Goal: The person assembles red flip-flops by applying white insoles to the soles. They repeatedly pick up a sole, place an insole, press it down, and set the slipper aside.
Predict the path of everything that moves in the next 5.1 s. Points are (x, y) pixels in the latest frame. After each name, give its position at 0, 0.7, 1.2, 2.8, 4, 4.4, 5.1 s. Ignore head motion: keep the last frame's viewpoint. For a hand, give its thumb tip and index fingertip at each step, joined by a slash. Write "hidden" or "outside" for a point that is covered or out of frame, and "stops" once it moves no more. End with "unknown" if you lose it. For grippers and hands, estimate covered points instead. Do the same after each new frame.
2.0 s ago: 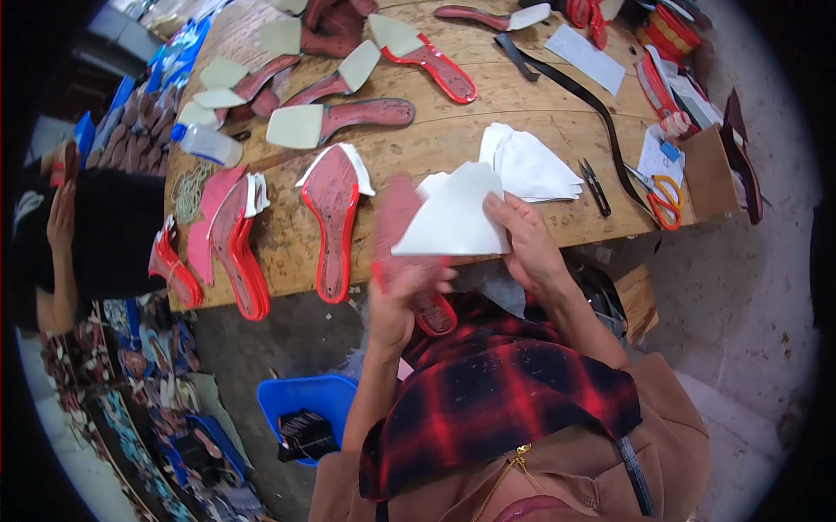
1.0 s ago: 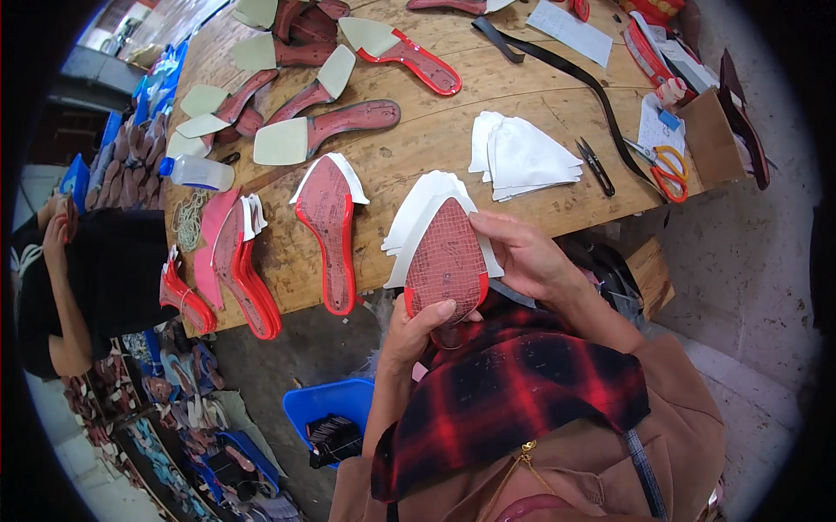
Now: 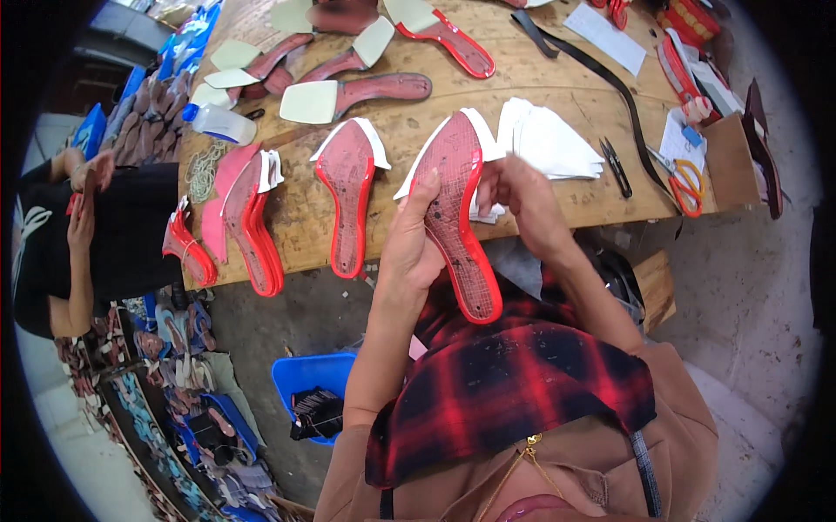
red pointed sole: (453, 209) (472, 222) (480, 225) (460, 217) (232, 209) (241, 226) (232, 224)
white triangular insole piece: (481, 133) (493, 135) (488, 114) (462, 116) (250, 144) (264, 180) (265, 176)
red pointed sole: (444, 34) (444, 34) (444, 34) (444, 34) (444, 34) (428, 35) (362, 245)
left hand: (433, 174)/(451, 164) (440, 175)/(461, 175) (440, 170)/(468, 159) (414, 166)/(454, 158) (253, 223)/(247, 212) (262, 235)/(225, 227) (357, 263)/(379, 231)
right hand: (506, 159)/(478, 177) (483, 244)/(482, 262) (471, 187)/(479, 198) (463, 186)/(461, 211) (501, 235)/(488, 241) (468, 69)/(475, 51) (456, 211)/(452, 193)

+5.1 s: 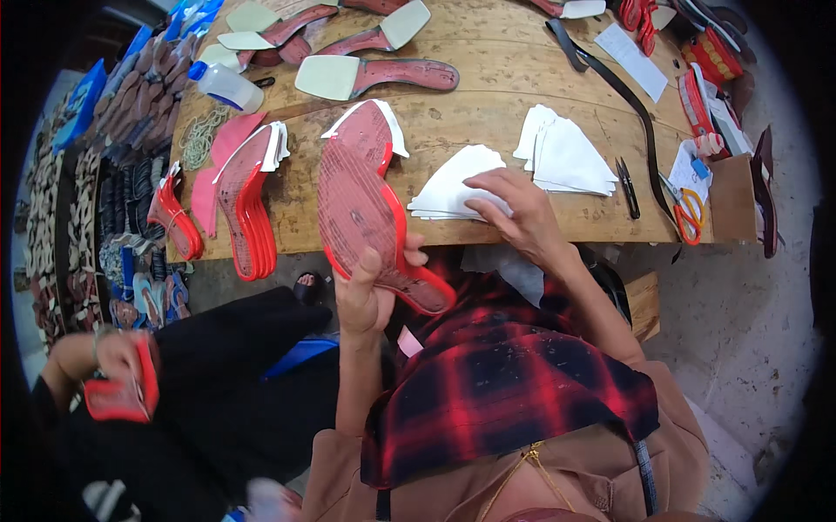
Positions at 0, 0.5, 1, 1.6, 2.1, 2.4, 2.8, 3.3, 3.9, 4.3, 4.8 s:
red pointed sole: (370, 235) (467, 245) (492, 267) (487, 260) (498, 247) (498, 248) (491, 230) (451, 243) (454, 244) (496, 239) (503, 245)
white triangular insole piece: (460, 180) (460, 180) (460, 180) (460, 180) (458, 180) (461, 173) (476, 149) (464, 210) (490, 214) (529, 187) (481, 203)
left hand: (369, 255)/(393, 222) (487, 295)/(487, 272) (505, 318)/(503, 296) (503, 311)/(498, 291) (505, 298)/(498, 274) (503, 297)/(501, 253) (486, 275)/(485, 232) (488, 251)/(489, 228) (491, 250)/(498, 243) (490, 286)/(500, 261) (496, 289)/(507, 274)
right hand: (474, 212)/(472, 193) (461, 217)/(457, 200) (457, 204)/(464, 201) (452, 203)/(457, 194) (455, 195)/(460, 194) (452, 185)/(460, 182) (495, 135)/(491, 143) (505, 230)/(499, 223) (526, 189)/(512, 180) (545, 185)/(516, 175) (542, 196)/(508, 193)

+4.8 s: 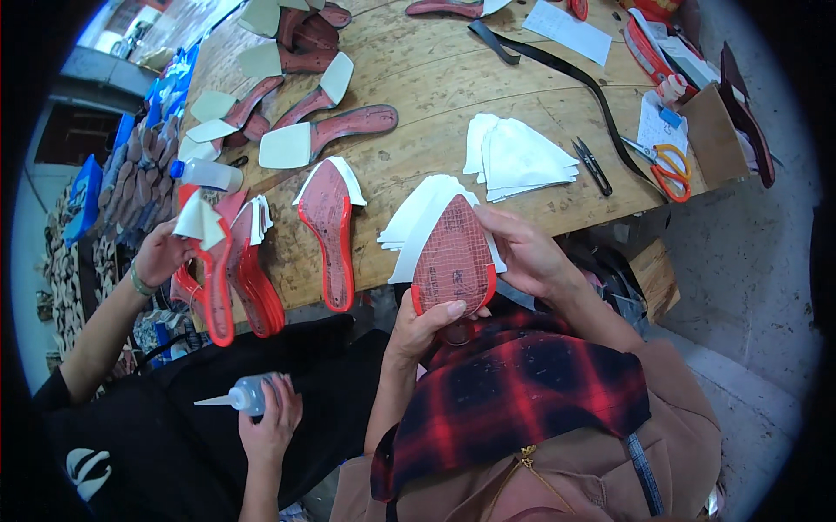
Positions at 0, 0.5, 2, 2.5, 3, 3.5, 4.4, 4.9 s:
red pointed sole: (453, 264) (449, 264) (396, 251) (238, 257) (237, 265) stops
white triangular insole piece: (421, 232) (420, 228) (383, 205) (256, 222) stops
red pointed sole: hidden hidden hidden outside outside outside (397, 57) (436, 45)
red pointed sole: hidden hidden hidden hidden outside outside (385, 66) (401, 75)
red pointed sole: hidden hidden hidden hidden outside outside (373, 74) (394, 85)
left hand: (460, 305)/(474, 288) (454, 303)/(467, 283) (384, 291)/(335, 276) (261, 275)/(220, 273) (434, 257)/(383, 227) (433, 250)/(389, 223) (435, 245)/(408, 226) (420, 257)/(390, 215)
right hand: (482, 207)/(451, 213) (480, 208)/(449, 217) (445, 247)/(445, 263) (542, 192)/(533, 212) outside (611, 15)/(617, 7) (436, 85)/(456, 78) (482, 68)/(480, 62)

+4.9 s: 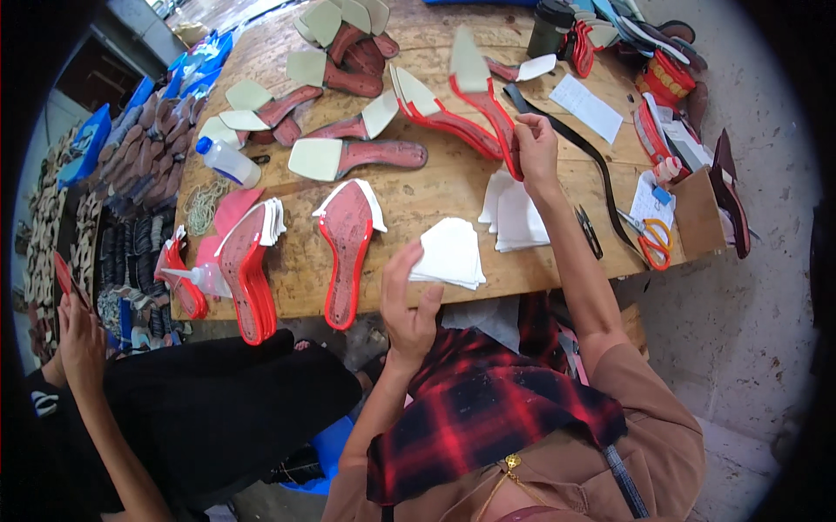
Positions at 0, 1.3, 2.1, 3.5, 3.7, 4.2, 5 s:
red pointed sole: (486, 102) (434, 342) (487, 331) (427, 284) (434, 281) (412, 287) (456, 299)
white triangular insole piece: (447, 252) (447, 252) (447, 252) (491, 189) (469, 196) (484, 244) (434, 266)
left hand: (441, 287)/(417, 245) (450, 379)/(451, 353) (490, 372)/(483, 350) (429, 275)/(432, 252) (447, 288)/(447, 262) (407, 300)/(420, 270) (456, 329)/(467, 316)
right hand: (514, 130)/(513, 124) (447, 285)/(448, 279) (451, 281)/(449, 258) (510, 197)/(507, 197) (493, 237)/(496, 228) (509, 238)/(491, 228) (491, 260)/(465, 256)

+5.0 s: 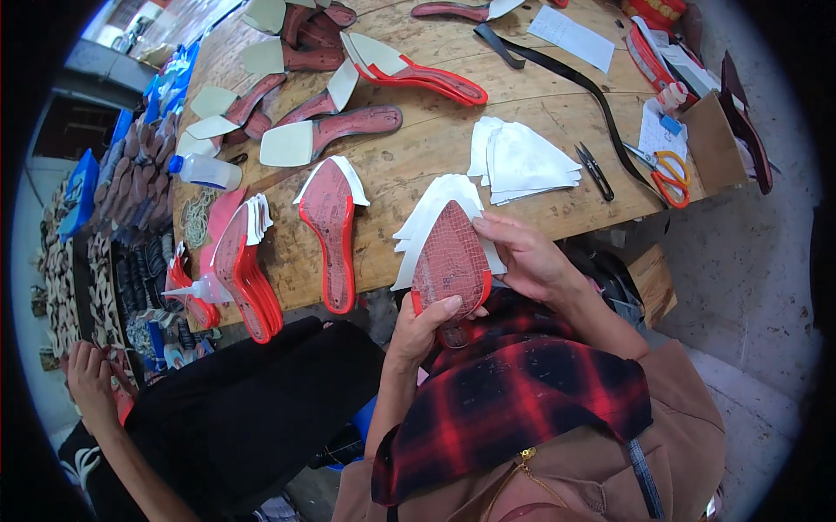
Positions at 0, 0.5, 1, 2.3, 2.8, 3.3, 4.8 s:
red pointed sole: (451, 268) (450, 262) (332, 252) (233, 265) stops
white triangular insole piece: (421, 235) (420, 232) (349, 184) (253, 222) stops
red pointed sole: (413, 72) (413, 72) (413, 72) (434, 62) (392, 147) (375, 316) (455, 268)
white triangular insole piece: hidden hidden (440, 218) (440, 218) (440, 218) (440, 218) (420, 236)
left hand: (455, 300)/(468, 282) (455, 288)/(456, 270) (347, 297)/(313, 288) (440, 72)/(428, 56) (357, 126)/(375, 103) (369, 337)/(388, 293) (467, 316)/(473, 294)
right hand: (480, 220)/(452, 219) (472, 219)/(450, 219) (462, 215)/(440, 211) (452, 76)/(462, 59) (444, 188)/(430, 183) (463, 244)/(464, 238) (485, 217)/(455, 214)

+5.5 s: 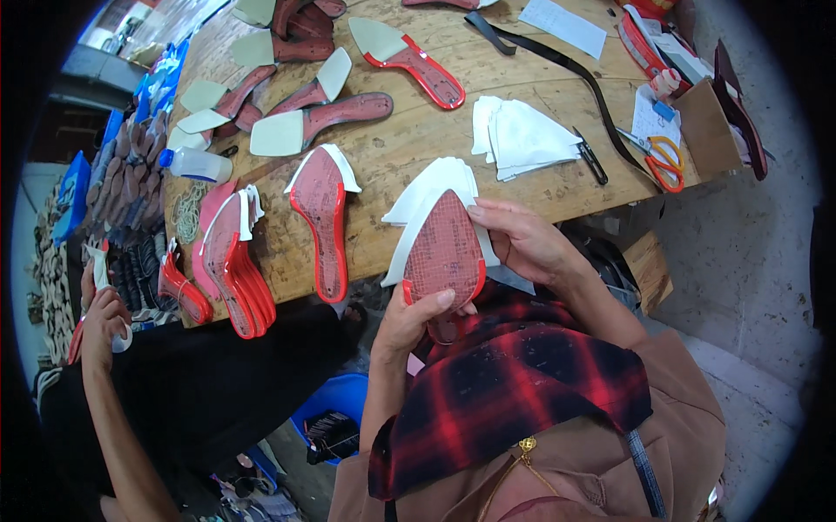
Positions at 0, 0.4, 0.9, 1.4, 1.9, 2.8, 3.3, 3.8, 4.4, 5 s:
red pointed sole: (444, 258) (446, 248) (430, 247) (207, 270) (214, 267) stops
white triangular insole piece: (415, 224) (416, 219) (408, 209) (224, 207) (235, 220) stops
red pointed sole: (411, 60) (411, 60) (411, 60) (393, 65) (422, 75) (392, 268) (415, 246) (360, 278) (425, 267) (431, 262)
white triangular insole piece: hidden hidden hidden (412, 204) (412, 204) (412, 204) (396, 186) (428, 191) (393, 236) (398, 233)
left hand: (450, 295)/(462, 276) (457, 279)/(452, 259) (405, 266)/(430, 263) (246, 278)/(210, 285) (273, 280)/(243, 266) (408, 270)/(416, 248) (420, 233)/(428, 208) (338, 285)/(376, 252) (437, 303)/(449, 282) (439, 295)/(452, 277)
right hand: (474, 206)/(448, 210) (476, 203)/(451, 200) (457, 199)/(440, 192) (438, 102)/(431, 94) (451, 93)/(441, 92) (444, 211)/(445, 204) (455, 202)/(444, 186) (466, 178)/(447, 184) (455, 206)/(433, 212) (457, 203)/(437, 214)

